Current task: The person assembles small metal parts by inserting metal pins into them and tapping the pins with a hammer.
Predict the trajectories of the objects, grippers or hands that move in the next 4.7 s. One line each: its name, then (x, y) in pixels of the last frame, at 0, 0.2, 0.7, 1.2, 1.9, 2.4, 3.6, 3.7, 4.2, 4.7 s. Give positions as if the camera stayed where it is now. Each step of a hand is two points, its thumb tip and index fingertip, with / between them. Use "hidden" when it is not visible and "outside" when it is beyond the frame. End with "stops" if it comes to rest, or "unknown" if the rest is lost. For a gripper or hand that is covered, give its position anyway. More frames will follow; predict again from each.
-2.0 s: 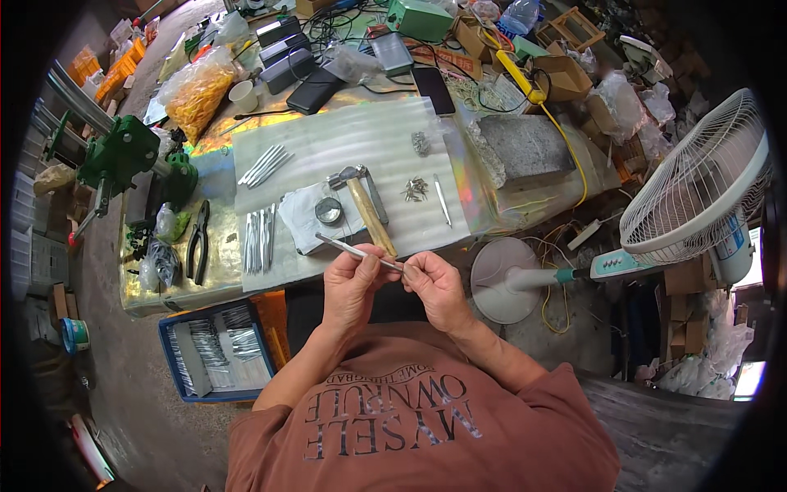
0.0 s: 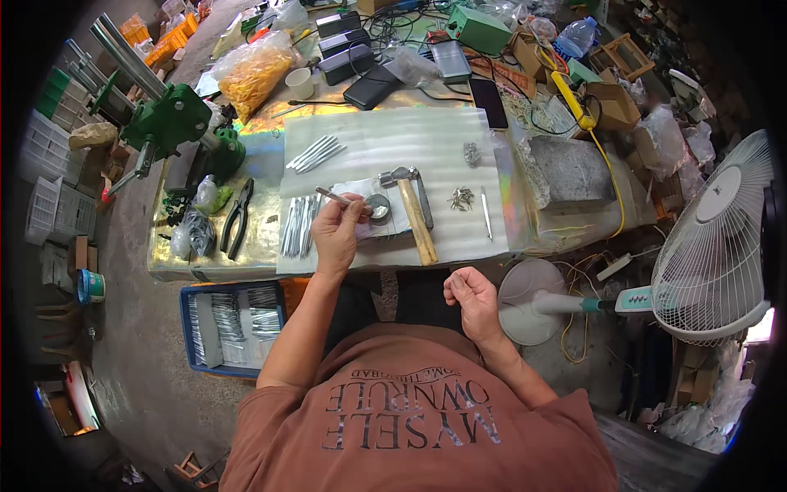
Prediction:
wooden-handled hammer: (412, 212) (412, 212) (413, 208) (436, 189) (410, 184) (507, 160) (393, 178) (409, 197) (415, 202) (410, 214)
slim silver metal part: (343, 200) (345, 201) (369, 209) (376, 208) (381, 201) (380, 204) (384, 201) (383, 202) (375, 201) (326, 196)
left hand: (358, 202)/(361, 197) (360, 202)/(362, 198) (375, 208)/(375, 205) (381, 207)/(376, 207) (382, 209)/(381, 205) (384, 209)/(381, 208) (385, 205)/(383, 203) (385, 206)/(383, 203) (382, 207)/(379, 202) (341, 195)/(350, 197)
right hand: (456, 276)/(449, 283) (458, 273)/(451, 279) (415, 241)/(432, 225) (454, 244)/(452, 207) (474, 236)/(468, 189) (507, 224)/(518, 167) (486, 220)/(487, 171) (464, 233)/(452, 192) (434, 226)/(433, 201) (425, 232)/(433, 201)

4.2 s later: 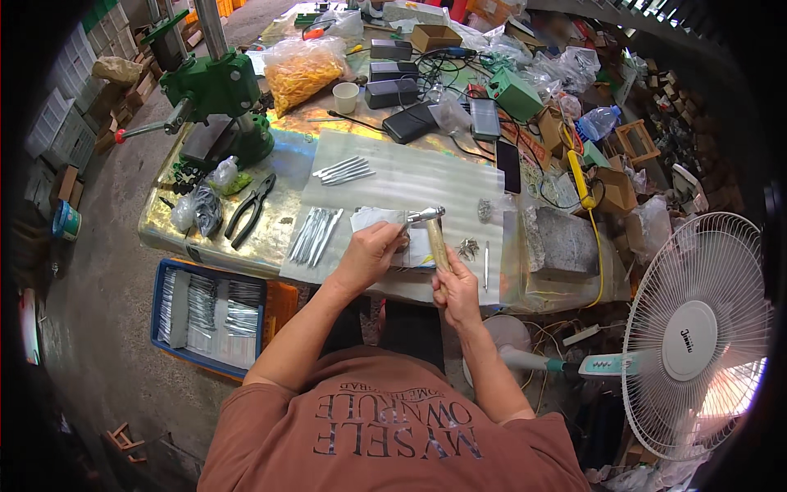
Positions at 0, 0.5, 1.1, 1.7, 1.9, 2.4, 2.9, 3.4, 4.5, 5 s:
slim silver metal part: (398, 231) (354, 214) (339, 237) (362, 263) (374, 268) (423, 290) (425, 298) (422, 293) stops
slim silver metal part with pin: (486, 267) (486, 267) (486, 267) (490, 257) (490, 263) (453, 300) (442, 299) (438, 295) (430, 295) (430, 295)
left hand: (403, 239)/(401, 233) (370, 217)/(376, 221) (353, 241)/(358, 243) (373, 273)/(378, 264) (386, 282)/(389, 264) (427, 307)/(434, 276) (431, 314)/(437, 281) stops
right hand: (441, 266)/(444, 244) (431, 270)/(442, 243) (479, 284)/(473, 285) (480, 258)/(488, 262) (483, 257)/(488, 261) (448, 288)/(439, 289) (435, 296)/(427, 297) (431, 296)/(424, 297) (429, 293)/(421, 292) (429, 292)/(418, 288)

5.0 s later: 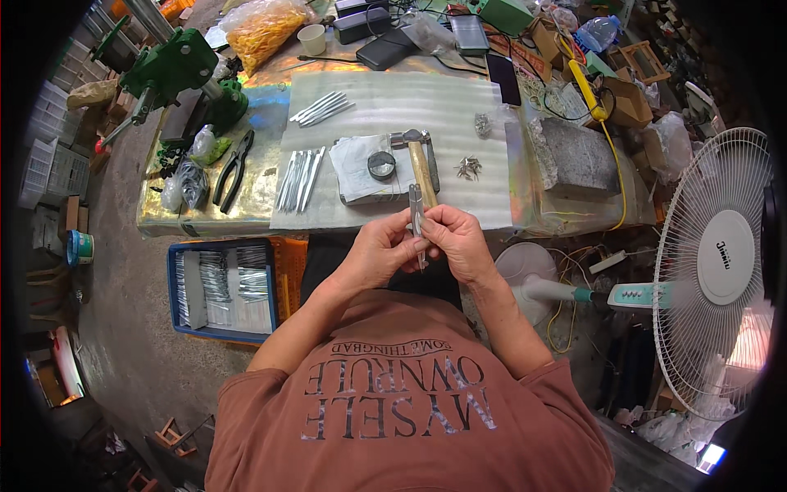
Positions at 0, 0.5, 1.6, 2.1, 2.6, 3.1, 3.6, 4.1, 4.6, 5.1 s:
slim silver metal part: (414, 221) (416, 222) (417, 220) (420, 220) (356, 220) (289, 183) (291, 172) (293, 171) hidden hidden
slim silver metal part with pin: (421, 221) (422, 221) (421, 218) (426, 216) (497, 189) (493, 182) stops
left hand: (429, 239)/(434, 214) (429, 240)/(434, 215) (430, 238)/(438, 215) (434, 236)/(439, 215) (368, 233)/(370, 215) (297, 199)/(291, 192) (307, 190)/(300, 191) (308, 190)/(299, 187) (309, 134)/(307, 129) (314, 128)/(313, 126)
right hand: (425, 220)/(413, 217) (427, 222)/(417, 222) (429, 218)/(417, 217) (432, 217)/(422, 221) (495, 182)/(497, 187) (497, 180)/(503, 186) stops

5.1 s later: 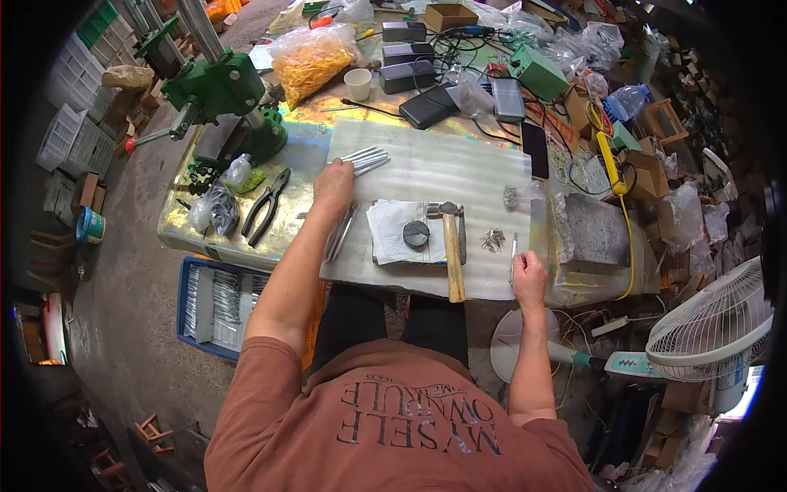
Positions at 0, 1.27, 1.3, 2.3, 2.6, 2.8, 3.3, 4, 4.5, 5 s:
slim silver metal part: (359, 157) (422, 283) (422, 283) (402, 284) (402, 283) (404, 283) (409, 279) (424, 289) stops
small metal pin: hidden hidden hidden hidden (496, 243) (497, 248) (497, 256) (456, 289) (440, 304) (447, 308)
left hand: (349, 175)/(348, 174) (434, 293)/(438, 286) (438, 296)/(442, 289) (413, 290)/(414, 286) (415, 290)/(416, 286) (416, 290)/(417, 288) (421, 287)/(425, 287) (437, 302)/(443, 302) (437, 307)/(437, 310) (439, 300)/(442, 304)
right hand: (517, 255)/(521, 258) (451, 306)/(448, 308) (449, 307)/(447, 308) (492, 248)/(496, 247) (502, 245)/(504, 242) (502, 249)/(502, 245) (502, 261)/(503, 252) (460, 293)/(458, 292) (446, 307)/(446, 305) (454, 309)/(456, 306)

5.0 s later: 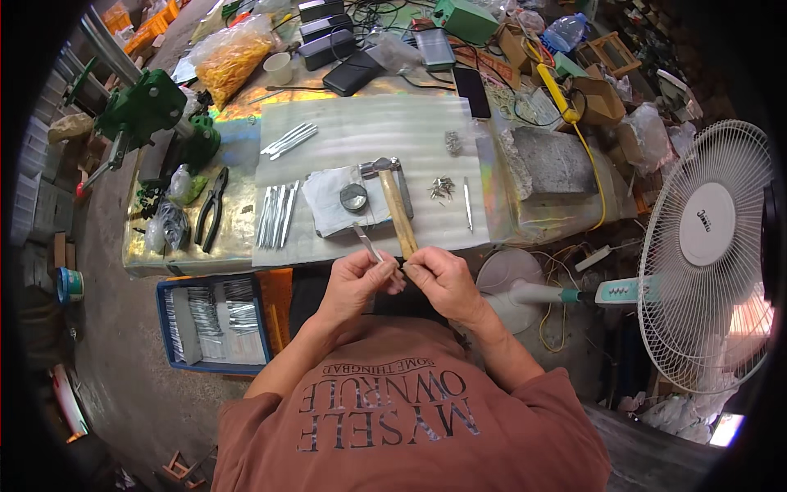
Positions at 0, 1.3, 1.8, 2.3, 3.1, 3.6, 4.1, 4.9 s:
slim silver metal part: (375, 253) (358, 249) (352, 250) (329, 235) (321, 193) (329, 191) (355, 189) (359, 188)
small metal pin: (402, 268) (399, 263) (394, 261) (372, 248) hidden hidden hidden hidden
left hand: (391, 262)/(397, 266) (366, 250)/(373, 244) (362, 251)/(369, 245) (339, 234)/(347, 231) (337, 194)/(340, 188) (341, 193)/(344, 190) (356, 197)/(353, 195) (358, 199)/(358, 197)
right hand: (409, 268)/(412, 265) (405, 261)/(400, 268) (399, 258)/(398, 261) (396, 254)/(392, 258) (408, 260)/(400, 267) (422, 250)/(420, 254) (403, 223)/(409, 199) (434, 235)/(423, 187)

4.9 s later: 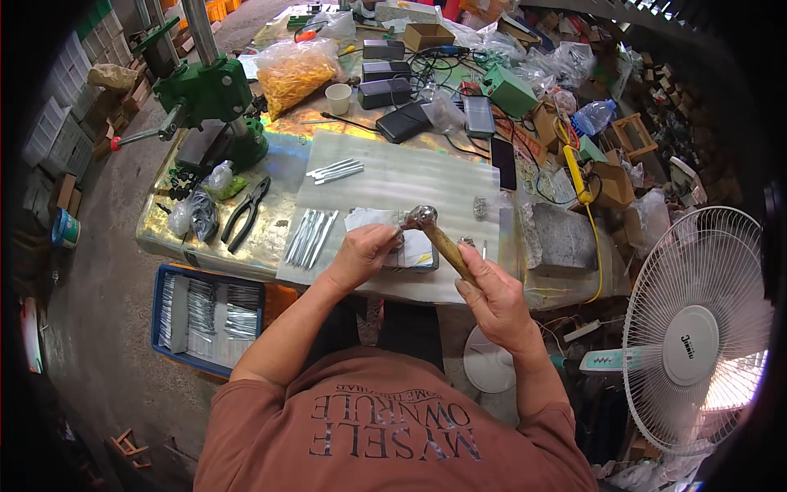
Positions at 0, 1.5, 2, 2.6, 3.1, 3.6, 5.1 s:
wooden-handled hammer: (445, 247) (557, 209) (531, 201) (478, 229) (458, 240) (436, 240) (426, 251)
slim silver metal part: (397, 230) (397, 236) (396, 236) (397, 234) (400, 232) (394, 230) (303, 230)
left hand: (394, 240)/(395, 238) (398, 243)/(395, 237) (398, 242)/(395, 237) (398, 239)/(395, 238) (398, 239)/(396, 236) (395, 238)/(395, 233) (307, 243)/(301, 246)
right hand: (463, 284)/(465, 242) (546, 265)/(567, 207) (537, 255)/(557, 198) (503, 275)/(503, 229) (480, 278)/(479, 239) (438, 260)/(441, 234) (455, 283)/(452, 268)

